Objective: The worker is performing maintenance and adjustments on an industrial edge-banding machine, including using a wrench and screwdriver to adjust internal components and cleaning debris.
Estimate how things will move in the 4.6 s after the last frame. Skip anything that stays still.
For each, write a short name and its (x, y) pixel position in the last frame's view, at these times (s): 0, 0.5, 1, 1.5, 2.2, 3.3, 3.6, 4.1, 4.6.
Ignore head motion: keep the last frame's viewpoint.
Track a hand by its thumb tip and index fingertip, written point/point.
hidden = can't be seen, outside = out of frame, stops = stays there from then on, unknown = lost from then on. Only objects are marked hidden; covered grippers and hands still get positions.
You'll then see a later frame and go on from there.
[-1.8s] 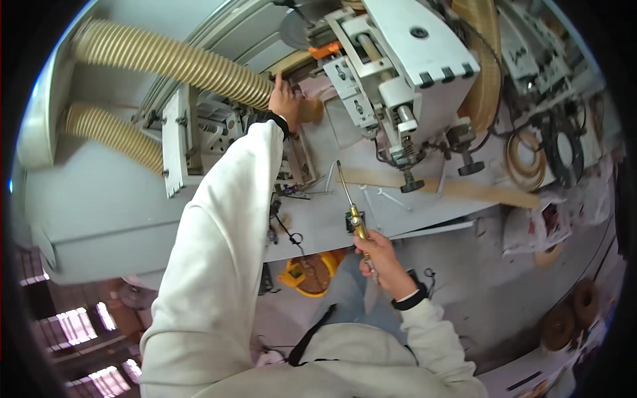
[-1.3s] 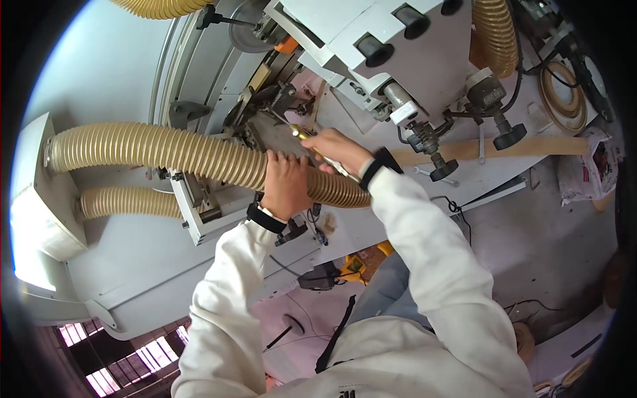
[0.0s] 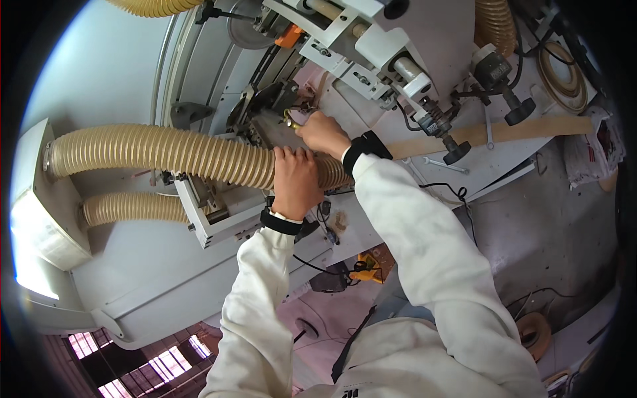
brass air blow gun with long nozzle: (292, 122) (285, 123) (286, 121) (276, 120) (288, 111) (291, 123) (279, 116) (273, 129) (276, 125)
right hand: (297, 129)/(308, 132) (291, 126)/(304, 130) (289, 128)/(303, 127) (285, 128)/(291, 130) (288, 124)/(298, 126) (292, 123)/(299, 133) (286, 125)/(296, 127) (283, 132)/(293, 133) (286, 131)/(295, 133)

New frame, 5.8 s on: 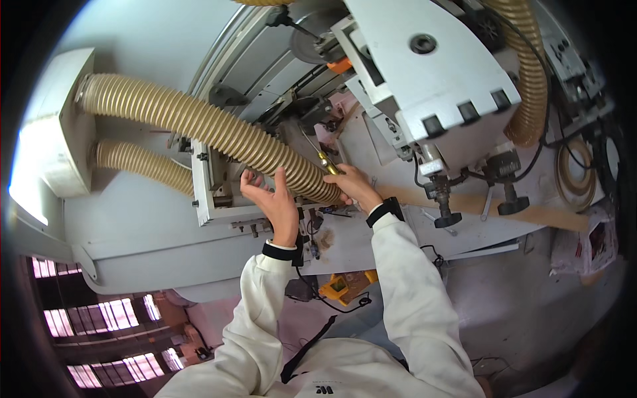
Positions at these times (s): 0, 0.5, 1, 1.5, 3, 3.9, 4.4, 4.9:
brass air blow gun with long nozzle: (325, 161) (370, 180) (376, 224) (404, 234) (412, 251) (411, 239) (415, 244) (415, 251)
long tan corrugated dust hose: (214, 127) (213, 205) (157, 198) (174, 212) stops
left hand: (286, 169)/(254, 167) (268, 236)/(236, 221) (243, 249)/(229, 239) (307, 115)/(303, 113) (288, 112)/(285, 109) (288, 120)/(292, 116) (290, 107)/(287, 107) (305, 111)/(304, 108)
right hand: (326, 179)/(330, 177) (376, 216)/(369, 191) (389, 258)/(383, 233) (406, 269)/(402, 245) (414, 281)/(412, 257) (410, 268)/(410, 245) (412, 271)/(414, 253) (414, 277)/(414, 257)

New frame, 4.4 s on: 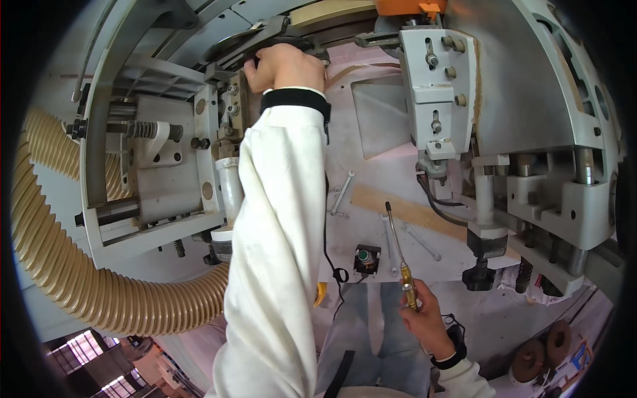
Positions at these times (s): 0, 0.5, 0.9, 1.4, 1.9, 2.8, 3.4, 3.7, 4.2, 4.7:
brass air blow gun with long nozzle: (406, 276) (404, 282) (402, 274) (388, 204) (374, 177) (297, 99) (317, 138) (316, 163) (363, 221) (367, 229)
left hand: (263, 47)/(257, 46) (286, 57)/(284, 52) (285, 55)/(284, 59) (277, 67)/(281, 64) (271, 83)/(287, 77) (325, 316)/(327, 314) (321, 321)/(323, 317) (304, 324)/(305, 321) (301, 320)/(303, 318) (281, 326)/(283, 324)
right hand: (402, 310)/(403, 286) (400, 313)/(401, 288) (397, 303)/(397, 284) (387, 240)/(385, 230) (375, 208)/(372, 202) (309, 128)/(313, 139) (325, 166)/(321, 169) (326, 190)/(324, 188) (384, 247)/(386, 224) (367, 253)/(374, 256)

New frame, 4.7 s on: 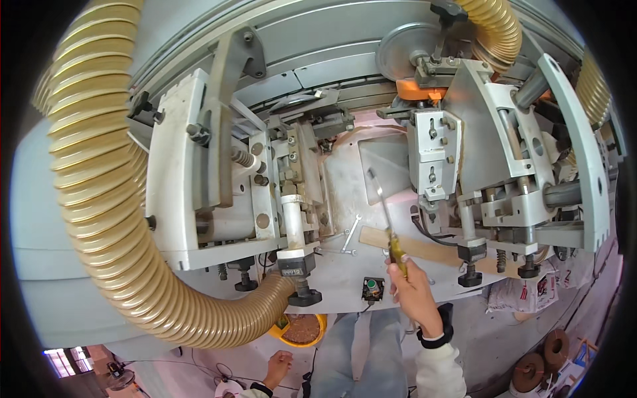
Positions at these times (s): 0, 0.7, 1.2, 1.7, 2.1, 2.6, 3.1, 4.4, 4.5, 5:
brass air blow gun with long nozzle: (395, 248) (405, 274) (407, 261) (390, 272) (353, 251) (360, 245) stops
left hand: (290, 357)/(292, 356) (287, 353)/(289, 354) (293, 352)/(294, 351) (291, 351)/(293, 354) (289, 349)/(291, 350) (408, 216)/(407, 215) (399, 123)/(399, 120) (396, 313)/(396, 312) (374, 338)/(376, 331) (334, 380)/(334, 374)
right hand: (390, 269)/(393, 274) (407, 294)/(403, 302) (414, 290)/(402, 286) (394, 290)/(395, 281) (376, 263)/(369, 254) (565, 301)/(578, 284) (579, 212)/(614, 158) (580, 198)/(605, 153) (582, 196)/(605, 151) (516, 307)/(556, 298)

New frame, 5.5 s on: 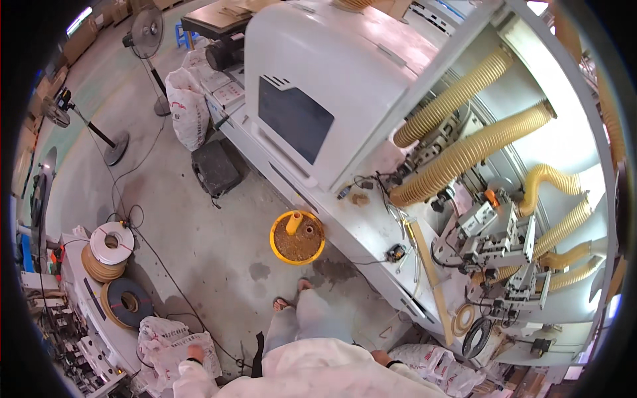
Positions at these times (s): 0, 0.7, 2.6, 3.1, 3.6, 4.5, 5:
left hand: (203, 347)/(202, 346) (175, 297)/(174, 293) (57, 89)/(56, 89) (149, 149)/(152, 149) (146, 163)/(150, 165) (209, 219)/(211, 220) (299, 332)/(304, 335)
right hand: (366, 359)/(365, 359) (272, 200)/(272, 203) (143, 104)/(143, 105) (113, 113)/(114, 115) (115, 161)/(117, 160) (165, 338)/(166, 335) (187, 355)/(186, 354)

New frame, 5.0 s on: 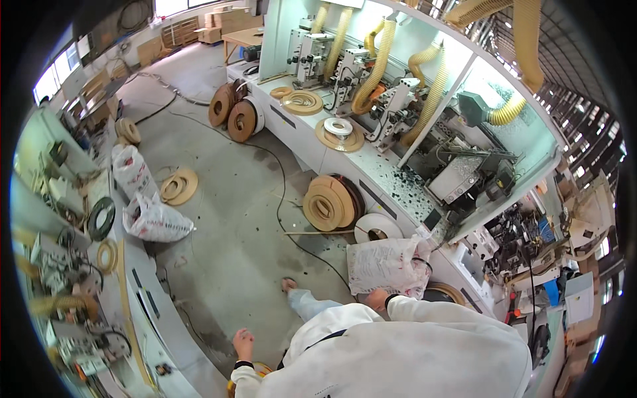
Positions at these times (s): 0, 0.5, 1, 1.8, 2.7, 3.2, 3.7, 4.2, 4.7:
left hand: (251, 336)/(246, 330) (206, 301)/(206, 300) (168, 191)/(168, 191) (161, 145)/(161, 148) (159, 91)/(160, 92) (167, 77)/(167, 78) (180, 65)/(180, 66) (195, 53)/(194, 54) (206, 47)/(206, 48)
right hand: (367, 306)/(368, 305) (261, 215)/(264, 217) (246, 184)/(250, 189) (221, 93)/(220, 94) (200, 73)/(200, 75) (198, 76)/(200, 78) (212, 52)/(212, 54) (269, 36)/(270, 35) (272, 38)/(273, 37)

